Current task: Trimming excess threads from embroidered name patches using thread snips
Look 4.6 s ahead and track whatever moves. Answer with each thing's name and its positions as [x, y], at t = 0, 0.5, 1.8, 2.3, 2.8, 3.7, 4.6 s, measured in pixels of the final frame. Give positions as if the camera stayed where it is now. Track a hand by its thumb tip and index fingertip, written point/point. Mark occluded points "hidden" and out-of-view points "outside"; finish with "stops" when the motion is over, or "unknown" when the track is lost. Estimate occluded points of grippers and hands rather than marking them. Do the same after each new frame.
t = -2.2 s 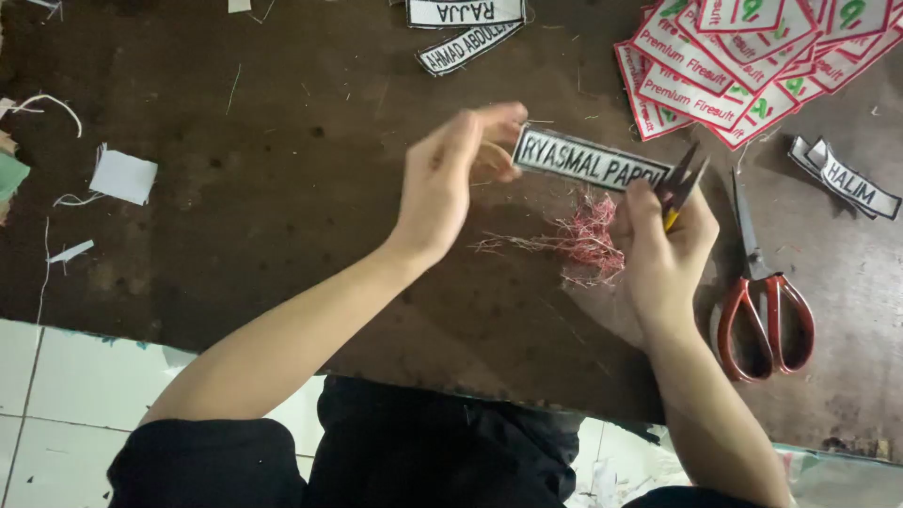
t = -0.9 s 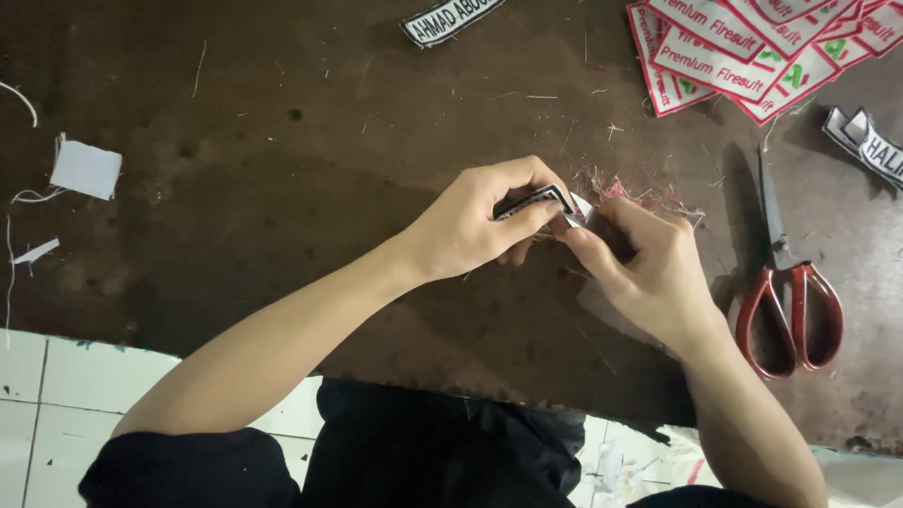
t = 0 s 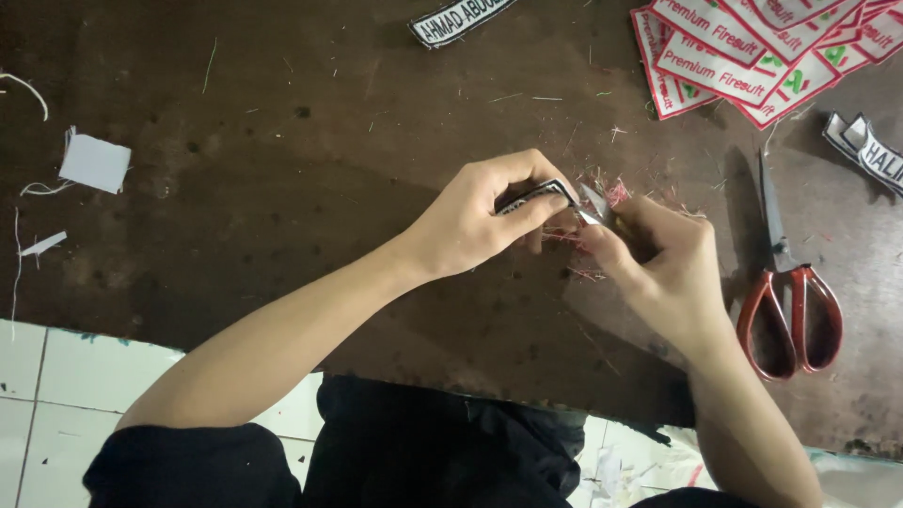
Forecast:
RYASMAL PARDI name patch: [533, 196] [532, 205] [531, 214] [531, 216] [535, 222] [573, 259] [537, 254]
thread snips: [604, 213] [598, 222] [593, 223] [598, 221] [624, 203] [592, 215] [671, 201]
left hand: [560, 199]/[569, 202] [561, 212]/[575, 213] [563, 224]/[580, 225] [569, 225]/[588, 221] [556, 184]/[564, 163] [568, 210]/[578, 192] [568, 224]/[580, 222]
right hand: [590, 227]/[601, 233] [581, 230]/[596, 257] [580, 233]/[598, 248] [586, 231]/[600, 249] [616, 214]/[617, 237] [583, 222]/[592, 247] [605, 212]/[607, 202]

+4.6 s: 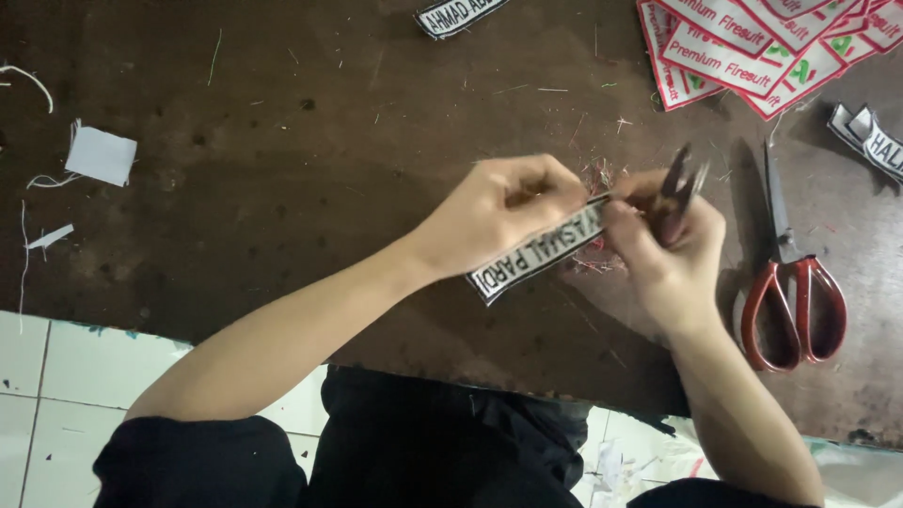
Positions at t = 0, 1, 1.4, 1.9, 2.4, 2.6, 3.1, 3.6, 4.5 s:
RYASMAL PARDI name patch: [545, 247] [517, 166] [524, 176] [521, 173] [524, 180] [523, 185] [539, 177] [535, 189] [551, 176]
thread snips: [677, 195] [617, 212] [605, 216] [605, 215] [608, 215] [606, 216] [628, 232] [601, 216] [609, 213]
left hand: [576, 216]/[588, 215] [571, 181]/[584, 180] [572, 198]/[587, 184] [570, 196]/[585, 181] [568, 195]/[589, 181] [573, 199]/[594, 186] [576, 209]/[593, 205] [570, 200]/[583, 193] [568, 195]/[579, 179]
right hand: [611, 205]/[613, 196] [590, 221]/[622, 216] [587, 228]/[610, 233] [585, 234]/[609, 232] [585, 229]/[614, 232] [587, 228]/[609, 239] [596, 222]/[610, 217] [579, 231]/[603, 219] [591, 224]/[611, 225]

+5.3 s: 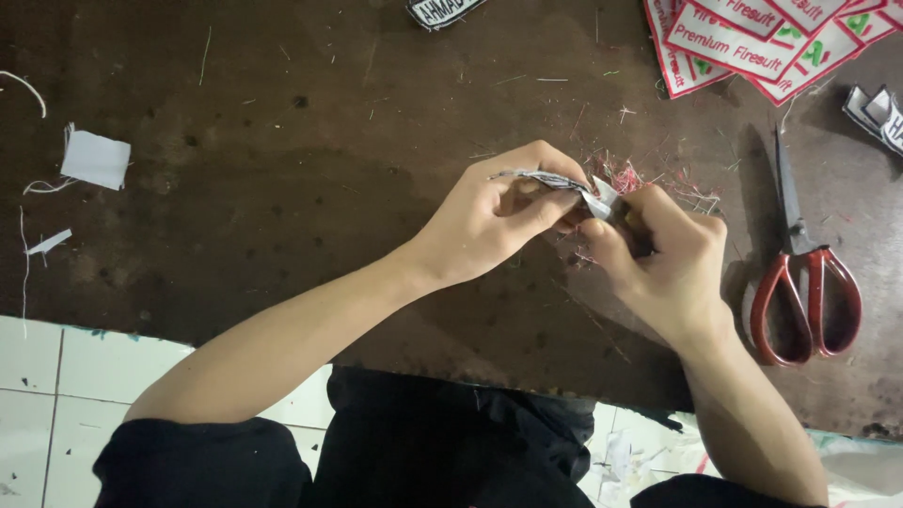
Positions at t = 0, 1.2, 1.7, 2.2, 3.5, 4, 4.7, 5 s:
RYASMAL PARDI name patch: [555, 179] [571, 199] [578, 215] [590, 237] [601, 215] [542, 171] stops
thread snips: [615, 209] [606, 215] [609, 212] [616, 206] [692, 191] [631, 219] [610, 211] [609, 210]
left hand: [571, 194]/[591, 181] [570, 203]/[590, 184] [571, 211]/[595, 217] [576, 210]/[604, 212] [585, 241]/[586, 219] [575, 191]/[574, 185] [571, 194]/[583, 181] [578, 199]/[586, 189]
right hand: [593, 223]/[617, 219] [584, 230]/[602, 221] [587, 233]/[610, 222] [608, 220]/[618, 233] [660, 179]/[656, 194] [601, 211]/[613, 209] [584, 228]/[610, 227] [596, 220]/[609, 228]

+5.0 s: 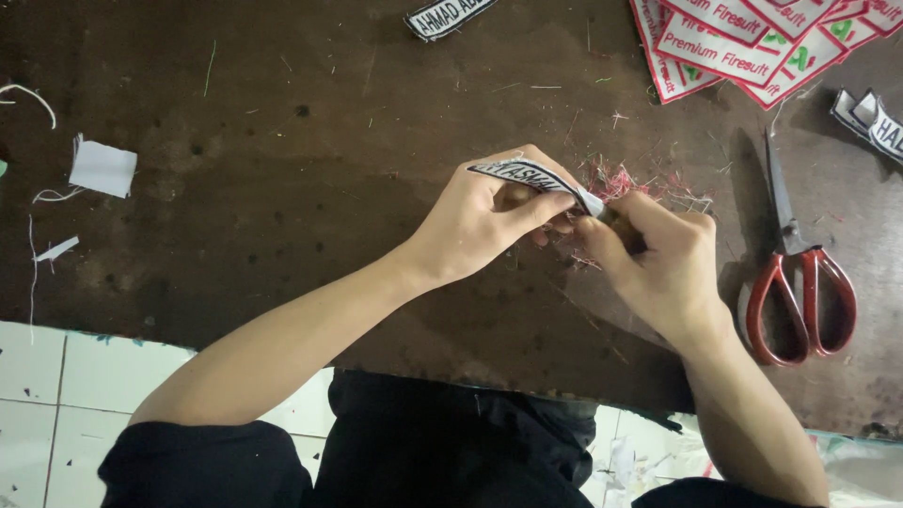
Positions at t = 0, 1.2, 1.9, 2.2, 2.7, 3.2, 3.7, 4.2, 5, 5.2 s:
RYASMAL PARDI name patch: [531, 174] [530, 181] [539, 183] [539, 182] [544, 188] [551, 187] [553, 189] [556, 184] [566, 186] [567, 189]

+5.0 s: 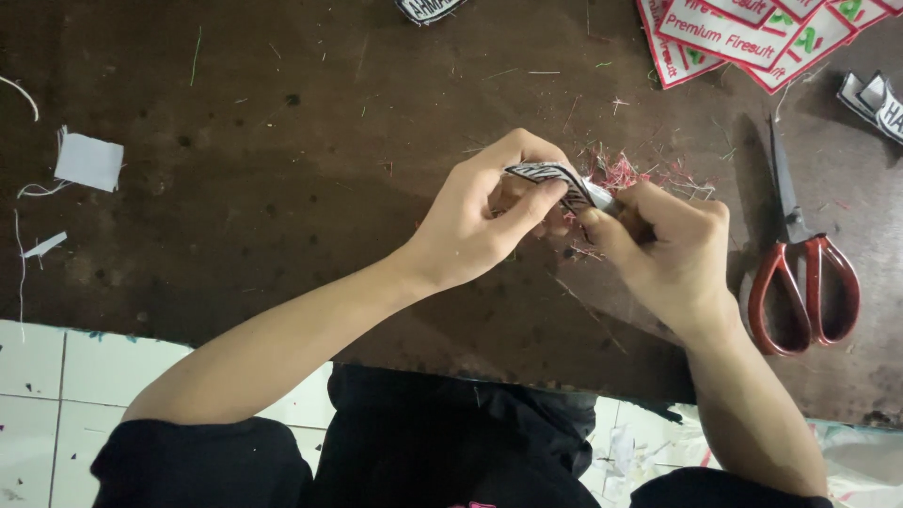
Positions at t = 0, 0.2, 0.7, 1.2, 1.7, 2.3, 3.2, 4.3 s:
RYASMAL PARDI name patch: [564, 175] [565, 178] [569, 187] [570, 194] [547, 188] [542, 190] [535, 192] [521, 178]
thread snips: [612, 205] [610, 206] [612, 208] [605, 212] [630, 181] [618, 188] [618, 203] [599, 208]
left hand: [561, 182]/[574, 167] [559, 185]/[570, 174] [564, 194]/[577, 182] [566, 199]/[579, 187] [548, 166]/[523, 180] [550, 170]/[530, 186] [540, 165]/[520, 181] [531, 164]/[514, 179]
right hand: [596, 212]/[613, 220] [586, 220]/[611, 218] [591, 214]/[607, 223] [583, 222]/[603, 222] [591, 208]/[608, 229] [586, 208]/[595, 231] [592, 240]/[589, 245] [570, 234]/[571, 241]

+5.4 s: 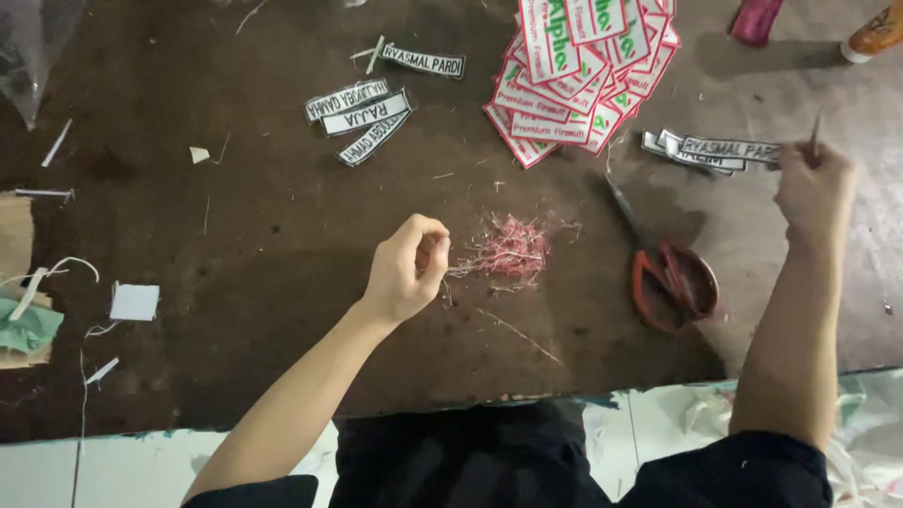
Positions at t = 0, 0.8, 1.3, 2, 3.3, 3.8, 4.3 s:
RYASMAL PARDI name patch: [734, 150] [741, 188] stops
thread snips: [814, 144] [672, 194] [589, 213] [574, 215] [513, 241] stops
AHMAD ABDULLAH name patch: [375, 137] [415, 131] [519, 203] [510, 191] [447, 229] stops
RAJJA name patch: [365, 114] [421, 103] [422, 134] stops
left hand: [445, 244]/[447, 240] [401, 149]/[383, 138] [459, 189]/[451, 202] [491, 222]/[500, 228] [491, 227]/[498, 218] [498, 235]/[501, 227] [492, 228]/[493, 222]
right hand: [787, 147]/[779, 154] [645, 191]/[665, 206] [547, 208]/[551, 220] [553, 215]/[536, 213] [506, 255]/[506, 257] [507, 252]/[503, 266] [509, 251]/[503, 267]

